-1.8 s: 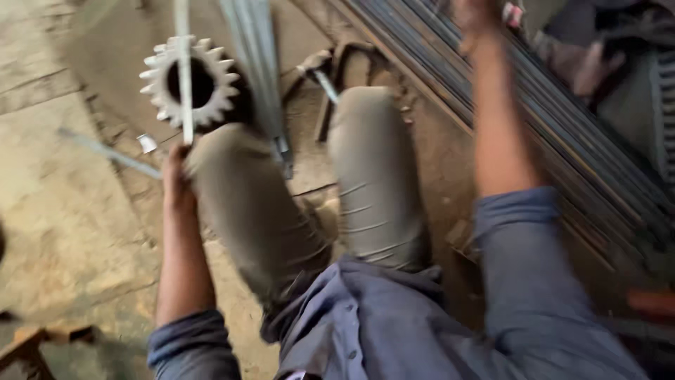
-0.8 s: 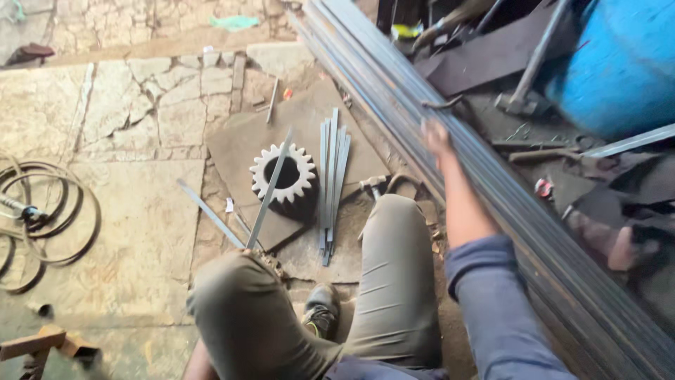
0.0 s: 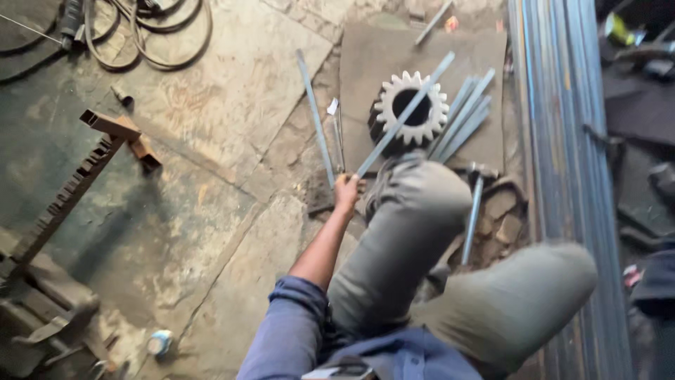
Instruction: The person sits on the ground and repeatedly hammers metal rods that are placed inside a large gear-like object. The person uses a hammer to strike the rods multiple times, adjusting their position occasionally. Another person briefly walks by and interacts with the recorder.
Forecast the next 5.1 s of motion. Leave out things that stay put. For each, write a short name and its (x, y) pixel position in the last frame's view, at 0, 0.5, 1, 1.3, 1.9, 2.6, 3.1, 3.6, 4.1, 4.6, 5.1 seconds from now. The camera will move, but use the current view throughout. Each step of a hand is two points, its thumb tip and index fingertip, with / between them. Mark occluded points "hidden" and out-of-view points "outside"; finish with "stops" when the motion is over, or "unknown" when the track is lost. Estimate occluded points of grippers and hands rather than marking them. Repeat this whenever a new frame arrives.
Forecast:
flat metal strip: (405, 115) (397, 125) (402, 114) (403, 109) (403, 109) (405, 104) (422, 104) (431, 78) (429, 79) (394, 117) (370, 139)
hammer with metal handle: (475, 209) (475, 209) (479, 202) (476, 203) (484, 195) (496, 189) (490, 188) (486, 177) (483, 180) (469, 179) (454, 90)
left hand: (355, 175)/(356, 174) (354, 179)/(353, 181) (365, 174)/(357, 176) (366, 169)/(359, 174) (367, 167)/(362, 171) (384, 141)/(393, 148) (412, 135)/(424, 147) (427, 104)/(435, 111) (421, 101)/(443, 107) (347, 166)/(343, 172) (317, 190)/(315, 195)

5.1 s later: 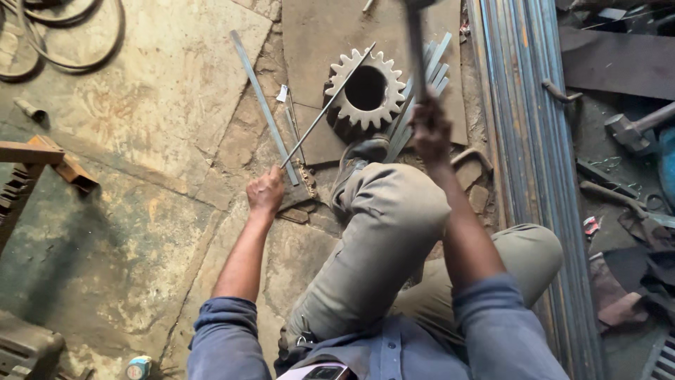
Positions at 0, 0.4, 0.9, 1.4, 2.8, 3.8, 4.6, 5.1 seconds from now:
flat metal strip: (328, 106) (328, 104) (329, 72) (332, 73) (364, 46) (344, 61) (342, 82) (356, 66)
hammer with metal handle: (417, 53) (403, 103) (384, 128) (385, 127) (389, 144) (395, 139) (373, 126) (384, 151)
left hand: (277, 173)/(276, 178) (283, 172)/(279, 176) (308, 145)/(309, 143) (304, 146)/(308, 151) (368, 78)/(379, 80) (340, 125)/(345, 131) (330, 150)/(332, 159) (359, 89)/(376, 94)
right hand: (418, 110)/(419, 101) (411, 147)/(419, 138) (406, 174)/(398, 168) (400, 178)/(401, 169) (389, 186)/(385, 184) (406, 197)/(402, 210) (394, 180)/(389, 192) (418, 210)/(407, 223)

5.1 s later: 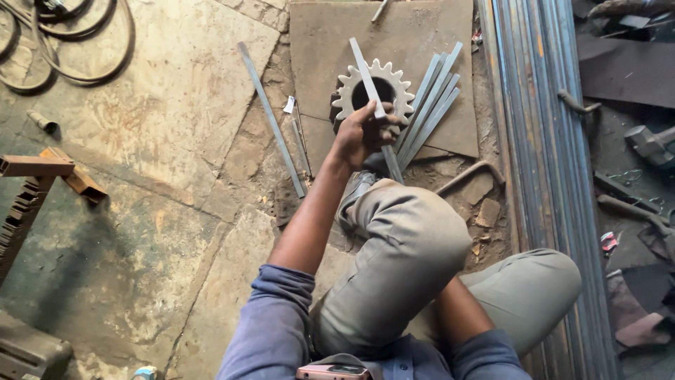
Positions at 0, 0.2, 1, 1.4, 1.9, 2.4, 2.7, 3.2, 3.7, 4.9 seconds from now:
flat metal strip: (367, 77) (363, 66) (353, 102) (344, 134) (354, 106) (360, 58) (365, 56) (351, 95) (358, 102) (360, 82)
hammer with metal handle: (391, 160) (390, 155) (415, 130) (375, 120) (390, 143) (395, 149) (397, 148) (396, 115) (392, 108) (393, 152)
left hand: (369, 100)/(386, 105) (365, 87)/(378, 92) (338, 172)/(343, 182) (328, 205)/(332, 216) (354, 147)/(363, 143) (363, 82)/(376, 88) (365, 84)/(378, 89) (336, 164)/(340, 175) (341, 170)/(346, 185) (363, 115)/(380, 115)
right hand: (425, 220)/(414, 233) (425, 221)/(414, 234) (437, 202)/(423, 216) (399, 154)/(398, 168) (419, 181)/(411, 194) (422, 185)/(413, 199) (422, 187)/(414, 200) (418, 168)/(411, 180) (414, 150)/(405, 165) (419, 206)/(410, 218)

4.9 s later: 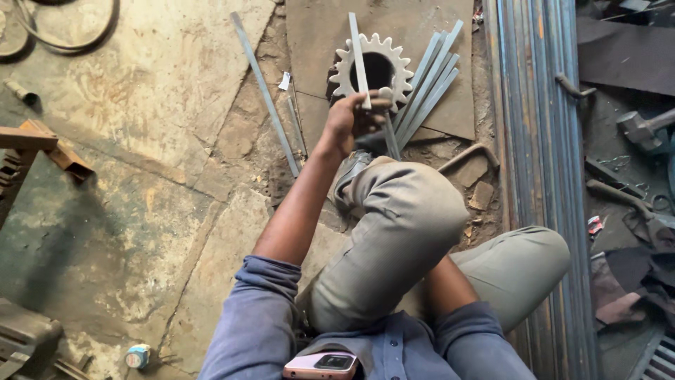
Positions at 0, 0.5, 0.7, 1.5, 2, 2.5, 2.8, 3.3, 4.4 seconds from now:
flat metal strip: (359, 60) (371, 41) (360, 37) (332, 104) (369, 82) (424, 82) stops
flat metal strip: (265, 95) (265, 95) (265, 95) (265, 95) (265, 95) (265, 95) (265, 95) (272, 84) (283, 87)
hammer with metal handle: (390, 135) (390, 140) (384, 132) (400, 64) (418, 127) (437, 144) (420, 146) stops
left hand: (361, 95)/(379, 95) (372, 63)/(397, 72) (354, 64)/(380, 72) (296, 185)/(294, 186) (325, 151)/(317, 149) (325, 138)/(318, 142) (291, 151)/(282, 152) (296, 160)/(279, 154) (305, 143)/(306, 135)
right hand: (415, 191)/(405, 203) (412, 192)/(404, 204) (412, 194)/(405, 205) (411, 119)/(411, 130) (418, 161)/(419, 180) (427, 172)/(421, 191) (415, 171)/(414, 190) stops

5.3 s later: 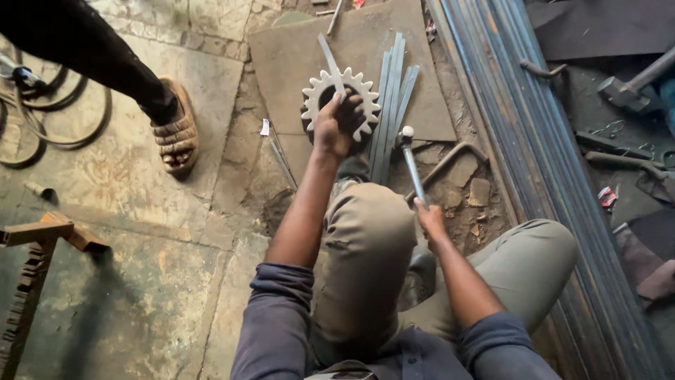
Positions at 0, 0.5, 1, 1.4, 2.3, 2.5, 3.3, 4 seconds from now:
flat metal strip: (332, 66) (325, 66) (323, 85) (341, 90) (319, 120) (319, 136) (312, 147) (342, 80)
hammer with metal handle: (413, 169) (419, 173) (421, 143) (433, 74) (356, 116) (366, 83) (369, 150) (380, 165)
left hand: (336, 96)/(349, 94) (327, 88)/(349, 86) (328, 151)/(332, 160) (314, 154)/(310, 161) (290, 184)/(285, 191) (286, 195)/(282, 203) (295, 210)/(294, 217) (349, 102)/(363, 109)
right hand: (415, 198)/(419, 216) (422, 204)/(420, 219) (435, 187)/(428, 205) (418, 142)/(403, 147) (383, 140)/(392, 152) (392, 133)/(392, 150) (389, 194)/(389, 206) (392, 193)/(392, 206)

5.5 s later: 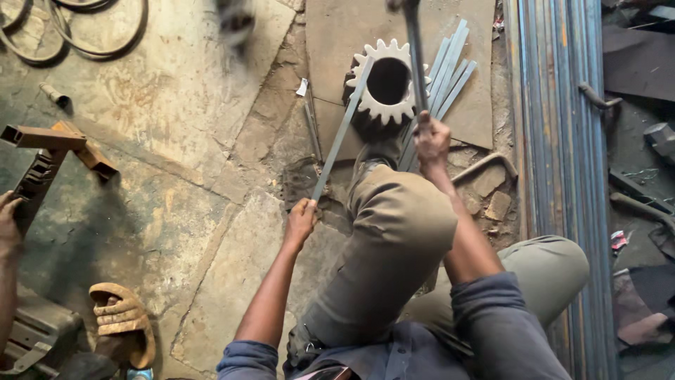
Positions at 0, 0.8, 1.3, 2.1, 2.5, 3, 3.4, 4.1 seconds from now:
flat metal strip: (343, 129) (353, 106) (346, 108) (362, 43) (361, 90) (385, 43) (390, 24) (365, 75)
hammer with metal handle: (416, 58) (416, 60) (388, 67) (403, 112) (403, 113) (408, 122) (411, 137) (405, 125)
left hand: (313, 202)/(316, 212) (326, 172)/(327, 195) (317, 177)/(325, 199) (349, 95)/(368, 106) (341, 147)/(338, 161) (381, 77)/(399, 80) (390, 54)/(402, 61) (348, 135)/(352, 145)
right hand: (426, 116)/(417, 136) (430, 127)/(418, 146) (404, 105)/(409, 120) (407, 163)/(401, 159) (402, 167)/(398, 168) (408, 169)/(404, 182) (412, 170)/(409, 186) (445, 181)/(446, 158)

